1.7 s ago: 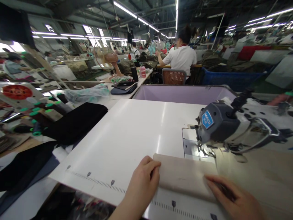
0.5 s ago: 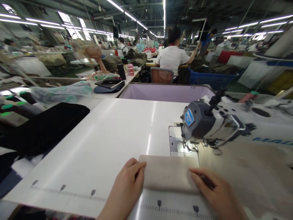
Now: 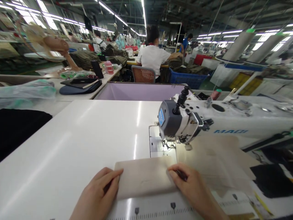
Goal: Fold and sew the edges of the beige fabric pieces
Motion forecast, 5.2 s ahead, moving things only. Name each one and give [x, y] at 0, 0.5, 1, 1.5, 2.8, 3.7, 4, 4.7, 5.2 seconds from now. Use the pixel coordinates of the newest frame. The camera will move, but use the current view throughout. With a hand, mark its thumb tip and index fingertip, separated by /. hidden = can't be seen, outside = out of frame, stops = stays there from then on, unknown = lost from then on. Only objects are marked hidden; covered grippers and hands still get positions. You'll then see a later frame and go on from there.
beige fabric piece: [145, 177] [143, 177] [146, 158] [154, 143] [155, 140] [155, 131] [138, 159] [141, 153] [140, 140]
small dark thread snips: [181, 175] [178, 173] [169, 176] [166, 172] [167, 171] [168, 167] [171, 174] [169, 169] [168, 164]
left hand: [119, 176]/[124, 173] [119, 178]/[124, 170] [150, 156]/[145, 146] [162, 150]/[164, 134] [162, 168]/[167, 163] [158, 151]/[164, 145] [162, 174]/[164, 172] [164, 172]/[168, 165] [162, 153]/[165, 150]
right hand: [171, 171]/[167, 175] [170, 171]/[166, 174] [172, 176]/[164, 169] [166, 170]/[161, 163] [170, 172]/[162, 160] [170, 166]/[163, 159] [172, 173]/[164, 161] [171, 169]/[164, 163] [170, 162]/[163, 159]

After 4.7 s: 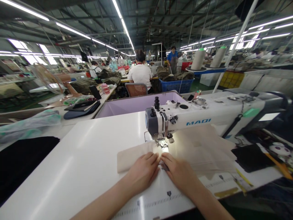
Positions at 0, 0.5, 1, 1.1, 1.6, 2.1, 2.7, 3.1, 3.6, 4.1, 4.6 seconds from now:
beige fabric piece: [139, 156] [137, 145] [135, 148] [132, 153] [131, 159] [135, 161] [138, 160] [138, 159] [137, 159] [138, 158] [139, 154]
left hand: [159, 168]/[163, 162] [156, 153]/[159, 150] [154, 154]/[157, 146] [152, 159]/[157, 150] [147, 164]/[154, 158] [155, 162]/[157, 159] [159, 160]/[161, 150] [159, 161]/[159, 150] [160, 161]/[159, 149] [159, 164]/[161, 156] [159, 167]/[163, 157]
right hand: [166, 165]/[160, 162] [164, 160]/[159, 158] [167, 165]/[161, 161] [168, 164]/[162, 162] [168, 166]/[163, 162] [165, 164]/[156, 155] [167, 164]/[159, 158] [167, 163]/[160, 159] [168, 163]/[160, 159] [168, 163]/[161, 160] [167, 161]/[161, 157]

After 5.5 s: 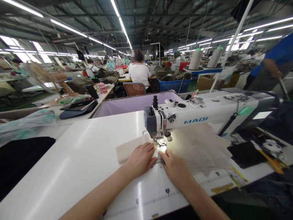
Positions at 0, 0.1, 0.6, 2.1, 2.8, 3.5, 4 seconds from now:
beige fabric piece: [136, 149] [136, 148] [136, 146] [143, 164] [137, 158] stops
small dark thread snips: [162, 161] [162, 161] [162, 162] [164, 179] [164, 170] [163, 169] [166, 176]
left hand: [157, 158]/[158, 151] [156, 156]/[158, 150] [155, 153]/[158, 147] [127, 160]/[127, 162] [157, 159]/[160, 152] [157, 157]/[160, 150] [157, 171]/[162, 162]
right hand: [165, 161]/[160, 156] [165, 161]/[160, 157] [166, 161]/[160, 156] [162, 176]/[158, 168] [163, 168]/[157, 162] [164, 167]/[157, 158] [167, 174]/[158, 161]

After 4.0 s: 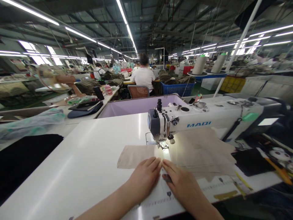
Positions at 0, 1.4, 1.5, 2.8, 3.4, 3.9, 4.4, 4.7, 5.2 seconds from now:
beige fabric piece: [141, 157] [141, 141] [141, 141] [155, 164] [149, 165] hidden hidden hidden hidden
beige fabric piece: hidden hidden hidden hidden hidden [194, 150] [194, 153] [166, 174] [150, 167]
small dark thread snips: [168, 178] [164, 164] [164, 165] [164, 165] [176, 175] [186, 167] [182, 173] [175, 192] [177, 166]
left hand: [159, 173]/[165, 164] [155, 152]/[159, 146] [155, 152]/[159, 146] [158, 163]/[158, 155] [155, 187]/[157, 169] [147, 158]/[151, 149] [153, 165]/[162, 154] [148, 188]/[159, 182] [134, 165]/[133, 171]
right hand: [169, 176]/[160, 163] [164, 163]/[158, 157] [164, 163]/[159, 158] [166, 165]/[159, 160] [175, 171]/[170, 170] [185, 166]/[182, 165] [181, 173]/[178, 174] [164, 219]/[163, 194] [166, 162]/[171, 152]

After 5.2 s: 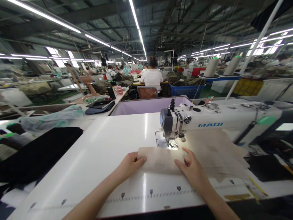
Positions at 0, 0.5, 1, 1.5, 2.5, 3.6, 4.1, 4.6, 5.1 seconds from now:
beige fabric piece: [161, 161] [160, 162] [159, 165] [159, 167] [160, 167] [157, 164] [158, 164] [160, 143] [161, 142]
small dark thread snips: [186, 163] [186, 169] [183, 169] [184, 170] [184, 170] [185, 165] [181, 169] [173, 165] [173, 163]
left hand: [146, 157]/[144, 164] [143, 161]/[143, 167] [138, 163]/[139, 161] [139, 163]/[144, 165] [139, 162]/[144, 164] [140, 159]/[142, 161] [144, 166]/[153, 162] [164, 147]/[164, 138] [164, 145]/[165, 138]
right hand: [176, 158]/[180, 150] [174, 165]/[174, 160] [174, 166]/[172, 165] [174, 168]/[173, 167] [174, 168]/[173, 167] [176, 161]/[175, 167] [182, 168]/[176, 167] [172, 163]/[168, 159] [173, 162]/[169, 159]

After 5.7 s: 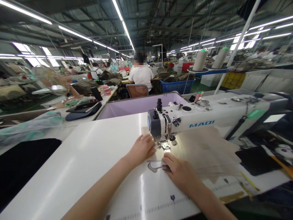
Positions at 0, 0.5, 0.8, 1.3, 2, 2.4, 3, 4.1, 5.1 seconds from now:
beige fabric piece: [151, 142] [151, 140] [151, 137] [139, 163] [140, 159] [140, 145] [137, 153] [139, 166] [140, 161]
small dark thread snips: [167, 168] [166, 165] [167, 163] [169, 170] [168, 168] [166, 161] [169, 171] [168, 178] [166, 166]
left hand: [156, 151]/[157, 148] [159, 160]/[164, 157] [158, 154]/[162, 151] [160, 170]/[162, 166] [161, 169]/[164, 162] [158, 153]/[161, 150] [155, 153]/[158, 151] [162, 168]/[165, 159] [162, 159]/[163, 152]
right hand: [167, 166]/[163, 166] [169, 163]/[162, 159] [170, 163]/[161, 159] [170, 170]/[162, 161] [169, 168]/[163, 165] [167, 160]/[161, 159] [170, 170]/[164, 167] [169, 177]/[162, 172] [167, 166]/[161, 162]

